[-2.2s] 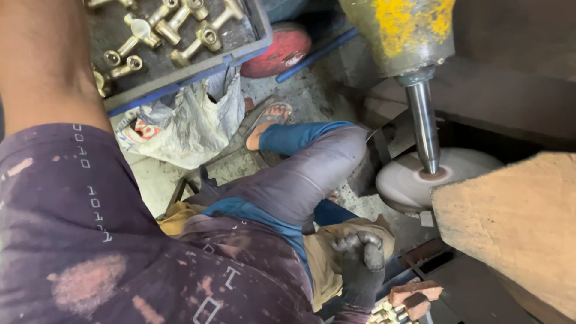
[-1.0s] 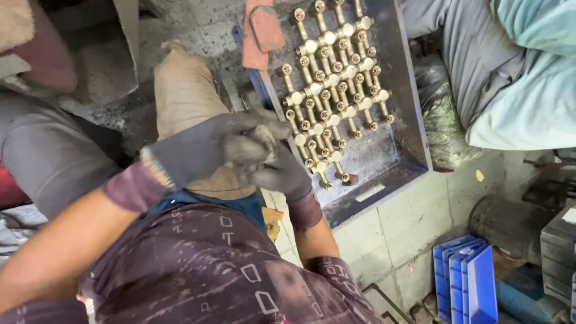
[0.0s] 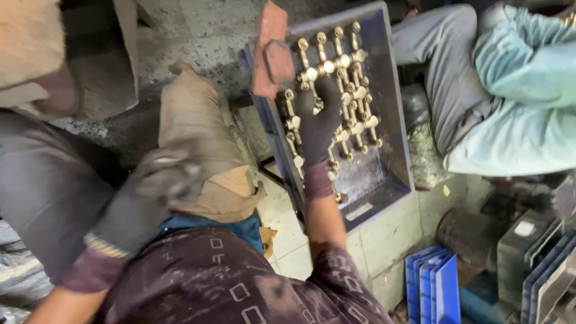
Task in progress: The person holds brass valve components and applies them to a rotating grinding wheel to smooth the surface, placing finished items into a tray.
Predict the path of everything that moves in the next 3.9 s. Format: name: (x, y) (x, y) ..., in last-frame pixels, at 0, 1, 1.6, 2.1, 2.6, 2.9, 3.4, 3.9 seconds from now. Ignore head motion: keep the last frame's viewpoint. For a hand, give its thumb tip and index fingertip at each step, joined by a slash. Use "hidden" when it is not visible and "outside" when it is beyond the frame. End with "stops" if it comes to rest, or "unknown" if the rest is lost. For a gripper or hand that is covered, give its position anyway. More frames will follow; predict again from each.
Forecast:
brass valve body: (311, 74) (322, 130) (81, 213) (138, 217) (33, 138) (13, 80) (34, 84) (33, 91)
grey cloth pad: (180, 177) (152, 177) (110, 172) (127, 169) (27, 119) hidden hidden hidden
left hand: (183, 185)/(195, 168) (163, 196)/(165, 166) (136, 187)/(133, 155) (132, 168)/(141, 150) (41, 109)/(34, 105) (46, 87)/(45, 80) (57, 83)/(58, 77) (71, 115)/(73, 114)
right hand: (306, 91)/(322, 78) (338, 123)/(345, 107) (190, 192)/(175, 169) (207, 198)/(202, 181) (158, 144)/(156, 151) (120, 111)/(113, 112) (110, 102)/(91, 113) (92, 98)/(79, 104)

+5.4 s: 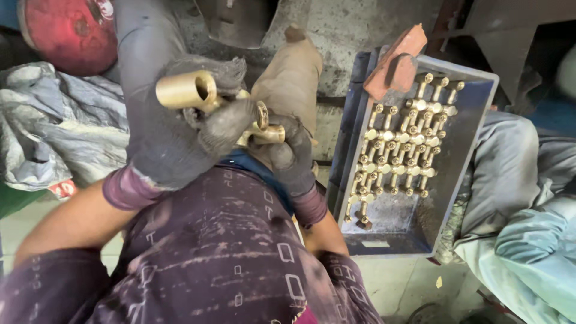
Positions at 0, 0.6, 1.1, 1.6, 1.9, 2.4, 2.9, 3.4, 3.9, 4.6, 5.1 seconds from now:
brass valve body: (236, 110) (213, 19) (212, 28) (212, 34) (201, 21) (200, 71) (280, 132) (327, 143) (319, 132) (289, 43) (250, 56)
grey cloth pad: (216, 79) hidden hidden hidden hidden (161, 44) (227, 96) (282, 139) (265, 133) (243, 83) (236, 71)
left hand: (252, 129)/(231, 69) (198, 17)/(194, 19) (193, 16)/(194, 13) (189, 28)/(194, 23) (194, 42)/(192, 36) (179, 63)/(170, 40) (285, 116)/(273, 103) (296, 149)/(291, 151) (270, 129)/(284, 122) (234, 88)/(242, 68) (234, 79)/(231, 52)
right hand: (268, 147)/(261, 128) (235, 65)/(230, 62) (227, 48)/(213, 46) (222, 34)/(205, 33) (235, 46)/(223, 48) (249, 100)/(239, 100) (320, 110)/(283, 96) (361, 131)/(339, 122) (328, 133)/(308, 116) (283, 49)/(282, 39) (267, 52)/(270, 41)

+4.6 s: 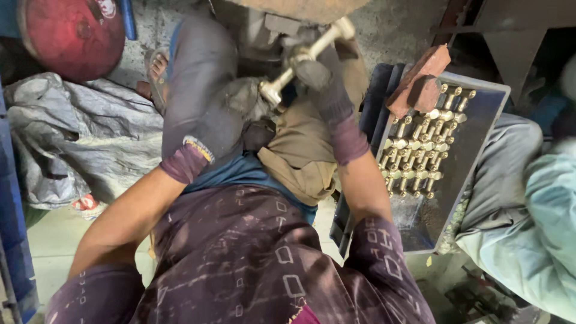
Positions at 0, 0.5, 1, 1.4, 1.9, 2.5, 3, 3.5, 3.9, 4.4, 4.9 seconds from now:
brass valve body: (304, 59) (259, 64) (252, 63) (261, 46) (323, 163) (354, 196) (311, 97) (259, 56) (250, 66) (240, 62) (279, 83)
grey cloth pad: (255, 101) (245, 82) (237, 71) (233, 70) (256, 145) (288, 187) (255, 133) (249, 78) (238, 79) (233, 75) (241, 105)
left hand: (246, 106)/(254, 85) (243, 90)/(239, 62) (240, 81)/(229, 46) (239, 74)/(229, 55) (262, 176)/(268, 133) (299, 180)/(306, 184) (247, 123)/(259, 113) (241, 95)/(239, 80) (247, 91)/(239, 65) (234, 83)/(221, 51) (240, 103)/(244, 90)
right hand: (298, 66)/(296, 54) (277, 57)/(279, 45) (281, 69)/(281, 65) (275, 35)/(262, 42) (316, 161)/(315, 151) (343, 200)/(350, 171) (314, 112)/(308, 97) (285, 49)/(290, 35) (277, 63)/(279, 42) (271, 43)/(261, 52) (273, 92)/(280, 79)

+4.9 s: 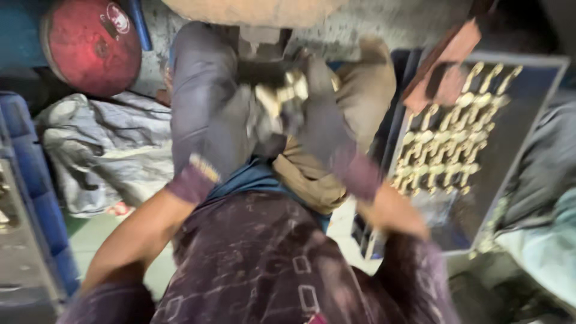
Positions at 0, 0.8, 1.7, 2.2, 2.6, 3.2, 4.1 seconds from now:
brass valve body: (293, 88) (377, 195) (307, 153) (267, 65) (268, 52) (277, 60) (299, 144)
small reddish polishing compound block: (447, 84) (447, 84) (447, 84) (327, 78) (247, 74) (412, 72) (439, 58)
grey cloth pad: (258, 115) (310, 178) (255, 132) (222, 69) hidden hidden (247, 145)
left hand: (258, 113)/(259, 100) (308, 160)/(318, 172) (263, 132)/(269, 118) (230, 61)/(224, 46) (230, 64)/(232, 37) (240, 79)/(246, 53) (254, 139)/(262, 132)
right hand: (289, 100)/(294, 84) (392, 206)/(377, 187) (439, 120)/(434, 111) (330, 108)/(332, 91) (223, 85)/(245, 70) (395, 72)/(399, 59) (322, 156)/(332, 134)

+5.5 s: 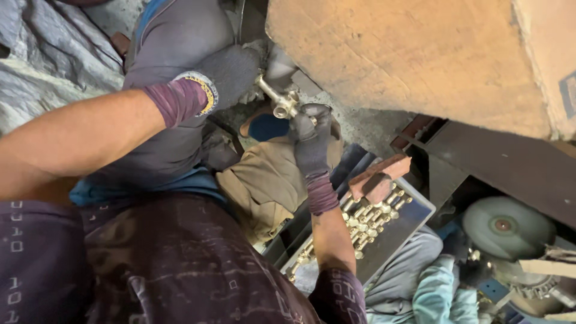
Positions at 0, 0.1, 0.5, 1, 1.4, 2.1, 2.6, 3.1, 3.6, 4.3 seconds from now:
brass valve body: (287, 104) (287, 107) (284, 105) (282, 94) (294, 120) (283, 111) (276, 110) (281, 150) (299, 118) (293, 115)
grey cloth pad: hidden hidden hidden hidden (256, 80) hidden hidden (254, 110) hidden hidden
left hand: (238, 86)/(241, 78) (243, 86)/(246, 79) (253, 103)/(254, 71) (255, 78)/(265, 62) (246, 87)/(254, 75) (243, 82)/(246, 75) (241, 80)/(252, 71) (257, 121)/(259, 104) (258, 89)/(258, 84) (257, 101)/(256, 86)
right hand: (299, 116)/(307, 113) (303, 114)/(308, 111) (305, 107)/(304, 115) (306, 99)/(300, 102) (304, 140)/(313, 134) (299, 127)/(307, 119) (317, 112)/(303, 120) (297, 167)/(293, 165) (309, 134)/(318, 126) (308, 125)/(309, 122)

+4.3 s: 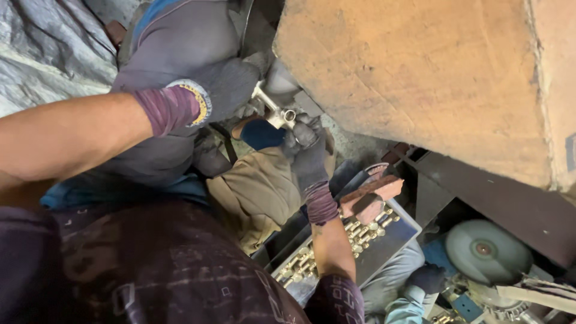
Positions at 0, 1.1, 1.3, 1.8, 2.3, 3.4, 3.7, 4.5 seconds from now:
brass valve body: (283, 117) (296, 127) (293, 115) (277, 118) (253, 140) (301, 255) (296, 264) (270, 236)
grey cloth pad: hidden hidden hidden hidden hidden (332, 216) (316, 211) (252, 250)
left hand: (247, 99)/(247, 84) (253, 95)/(261, 78) (249, 85)/(250, 78) (237, 91)/(241, 81) (220, 112)/(213, 101) (303, 209)/(329, 193) (309, 197)/(316, 201) (268, 227)/(276, 222)
right hand: (297, 128)/(299, 125) (302, 147)/(312, 138) (303, 137)/(311, 125) (297, 136)/(303, 128) (298, 148)/(289, 146) (267, 277)/(289, 280) (285, 291)/(288, 285) (299, 236)/(302, 219)

